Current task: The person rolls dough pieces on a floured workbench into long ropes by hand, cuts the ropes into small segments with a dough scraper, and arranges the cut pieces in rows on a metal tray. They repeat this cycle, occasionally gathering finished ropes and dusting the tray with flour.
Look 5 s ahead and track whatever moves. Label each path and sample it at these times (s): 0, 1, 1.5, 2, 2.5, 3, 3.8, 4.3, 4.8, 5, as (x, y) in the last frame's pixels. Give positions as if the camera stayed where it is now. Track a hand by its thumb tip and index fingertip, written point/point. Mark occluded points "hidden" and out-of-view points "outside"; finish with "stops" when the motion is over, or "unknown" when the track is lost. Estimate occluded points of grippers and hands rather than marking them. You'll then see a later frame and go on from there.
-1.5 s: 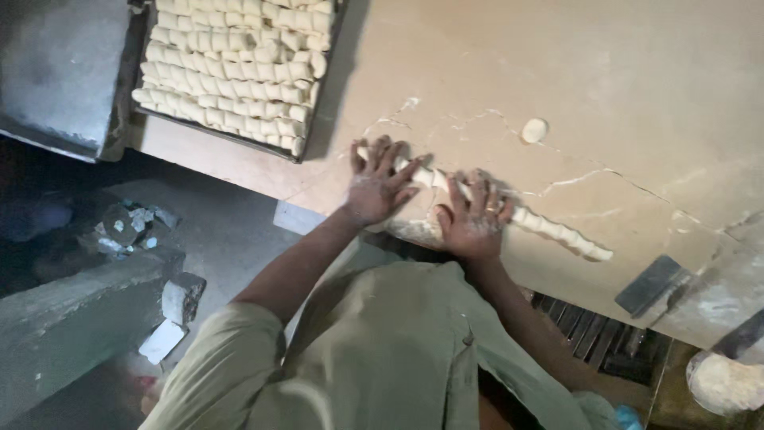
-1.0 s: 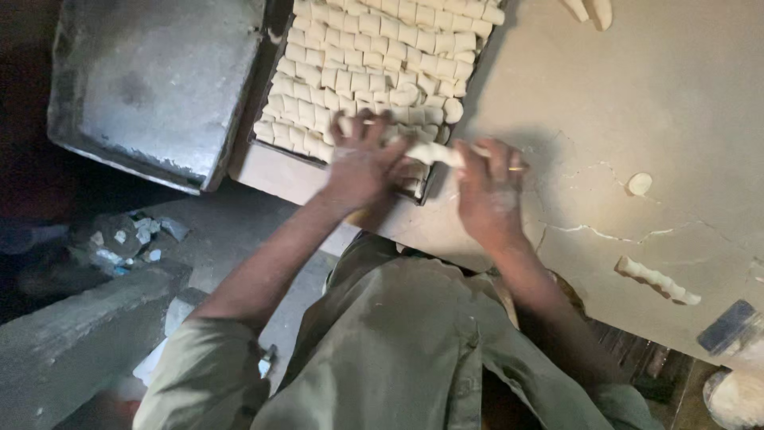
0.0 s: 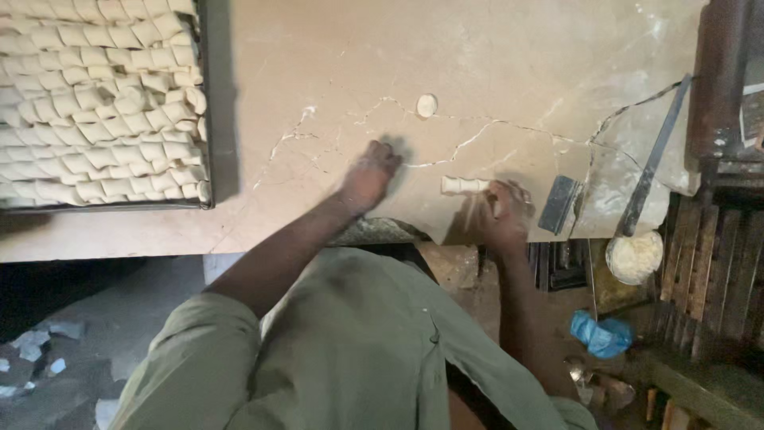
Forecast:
short segmented dough strip: (482, 188) (54, 108) hidden hidden hidden hidden hidden hidden hidden hidden
small round dough piece: (426, 106) (426, 106) (427, 98) (435, 156) hidden hidden hidden hidden hidden hidden
worn metal baking tray: outside outside outside outside outside outside (107, 118) (64, 99) stops
left hand: (382, 173)/(402, 154) (109, 128)/(82, 85) (327, 207)/(333, 175) (381, 221)/(378, 192) (206, 154)/(206, 136) (84, 105)/outside (231, 150)/(213, 117) (283, 66)/(244, 23) outside outside
right hand: (482, 199)/(491, 187) (228, 121)/(222, 89) (417, 126)/(416, 97) (425, 162)/(435, 149) (328, 168)/(326, 137) (379, 171)/(382, 147) (530, 155)/(558, 137) outside outside outside

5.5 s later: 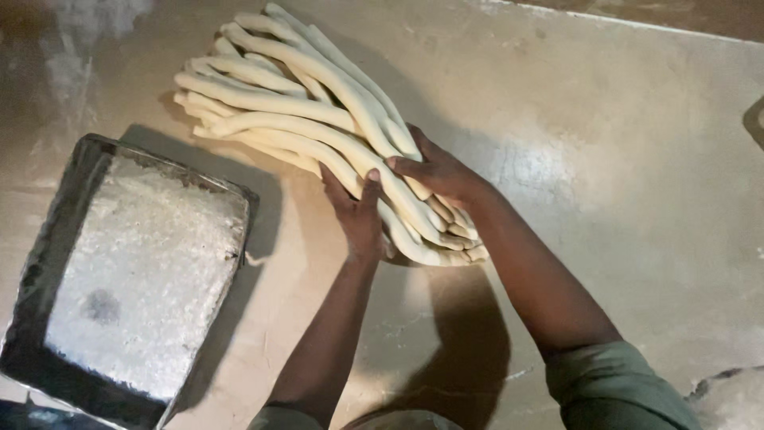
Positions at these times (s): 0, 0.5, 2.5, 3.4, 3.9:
bunch of dough ropes: (332, 134) (493, 194) (498, 221) stops
long dough rope: hidden hidden hidden (499, 269) (455, 367)
left hand: (376, 173)/(324, 155) (532, 300)/(514, 249) (471, 229)/(478, 152) (456, 299)/(454, 269) (356, 378)/(369, 342)
right hand: (391, 162)/(398, 127) (571, 188)/(579, 161) (464, 226)/(503, 212) (561, 285)/(586, 241) (488, 423)/(509, 399)

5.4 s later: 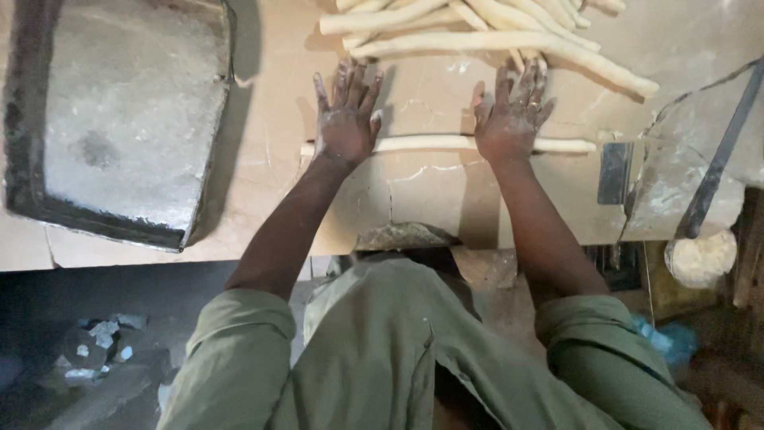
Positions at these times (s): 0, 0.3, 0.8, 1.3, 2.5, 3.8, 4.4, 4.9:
metal dough scraper: (615, 173) (615, 173) (615, 173) (615, 173) (336, 205) (393, 184) (452, 182) (485, 185)
long dough rope: (444, 142) (450, 211) (458, 139) (451, 199) (435, 187) stops
left hand: (380, 124)/(380, 75) (369, 254)/(374, 216) (314, 111)/(295, 67) (388, 214)/(375, 185) (304, 204)/(303, 167) (367, 201)/(374, 171) (409, 199)/(408, 172) (439, 202)/(443, 170)
right hand: (476, 100)/(506, 61) (490, 236)/(503, 207) (534, 103)/(577, 73) (576, 201)/(624, 181) (353, 233)/(355, 192) (403, 202)/(423, 163) (442, 203)/(465, 166) (473, 201)/(494, 167)

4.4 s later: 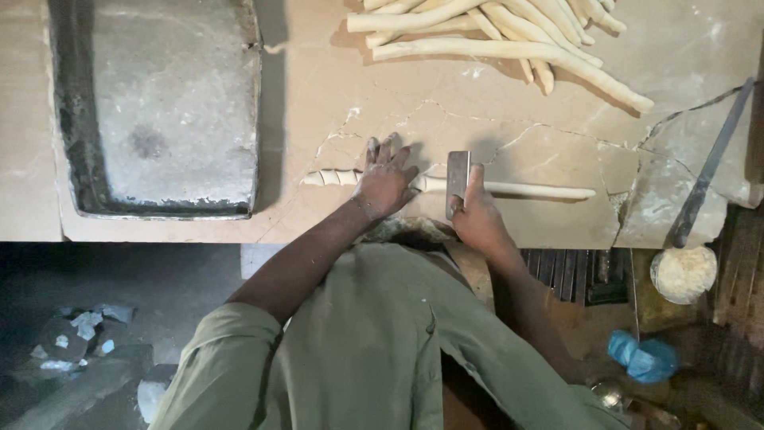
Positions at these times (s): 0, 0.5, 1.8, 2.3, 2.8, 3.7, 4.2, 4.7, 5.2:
metal dough scraper: (458, 182) (488, 186) (550, 195) (604, 182) (604, 165) stops
long dough rope: (444, 184) (448, 187) (441, 183) (443, 184) (451, 184) (193, 195) (189, 207) (161, 201) (161, 201)
short segmented dough strip: hidden hidden hidden hidden hidden (481, 190) (481, 190) (542, 190) (447, 183)
left hand: (416, 195)/(416, 170) (445, 200)/(449, 170) (530, 206)/(532, 185) (545, 207)/(547, 184) (365, 177)/(350, 147) (184, 213)/(170, 183) (167, 209)/(151, 181) (461, 231)/(477, 190) (435, 193)/(440, 164)
right hand: (447, 201)/(471, 167) (477, 201)/(498, 170) (555, 215)/(578, 182) (595, 197)/(606, 178) (550, 168)/(565, 163) (241, 211)/(226, 184) (246, 234)/(228, 203) (486, 222)/(488, 211) (467, 196)/(463, 178)

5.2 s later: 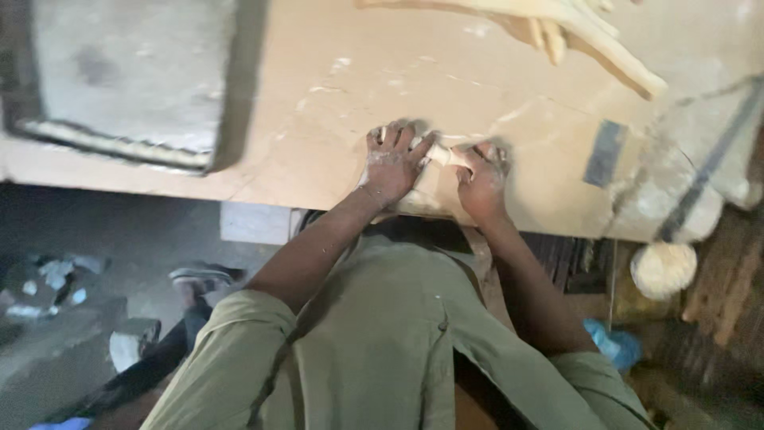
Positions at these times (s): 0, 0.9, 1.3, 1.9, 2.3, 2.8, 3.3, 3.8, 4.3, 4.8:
short segmented dough strip: (439, 153) (99, 126) stops
long dough rope: (525, 6) (525, 6) (525, 6) (500, 19) (502, 29) (435, 146) (444, 102) (443, 163) (446, 139) (448, 127)
left hand: (425, 165)/(434, 133) (189, 119)/(181, 89) (398, 162)/(412, 124) (460, 44)/outside (416, 30)/(429, 3) (424, 205)/(441, 166) (470, 83)/(471, 30) (435, 193)/(454, 151) (438, 149)/(446, 103) (417, 93)/(421, 47)
right hand: (459, 170)/(458, 150) (343, 148)/(344, 119) (511, 175)/(548, 155) (605, 92)/(632, 64) (593, 73)/(609, 41) (491, 208)/(518, 182) (542, 83)/(572, 44) (486, 185)/(508, 151) (449, 133)/(461, 101) (456, 85)/(492, 57)

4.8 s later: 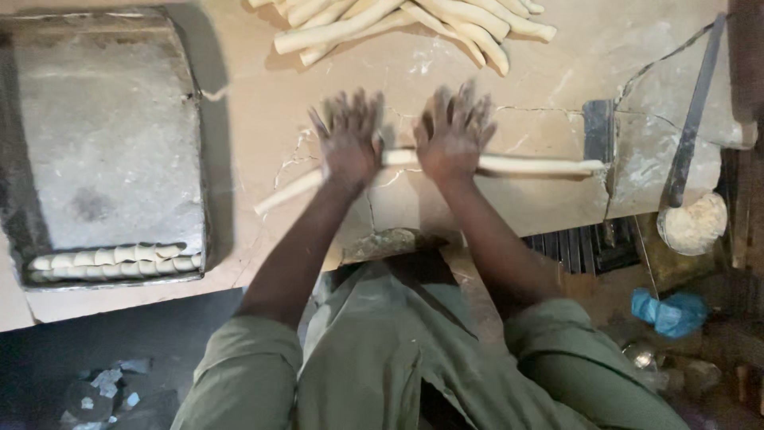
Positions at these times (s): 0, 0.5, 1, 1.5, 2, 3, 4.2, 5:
metal dough scraper: (598, 131) (598, 131) (598, 131) (598, 131) (598, 131) (445, 161) (522, 79) (522, 79)
long dough rope: (424, 158) (439, 222) (431, 170) (421, 194) (446, 194) (431, 163) (421, 150) (432, 186)
left hand: (384, 137)/(375, 96) (361, 273)/(362, 233) (318, 173)/(303, 135) (286, 195)/(273, 162) (289, 223)/(253, 194) (387, 202)/(382, 159) (407, 137)/(397, 97) (394, 211)/(389, 172)
right hand: (417, 121)/(443, 87) (493, 238)/(501, 209) (517, 141)/(523, 107) (553, 178)/(559, 179) (568, 191)/(592, 156) (439, 151)/(465, 126) (440, 116)/(453, 75) (516, 192)/(512, 173)

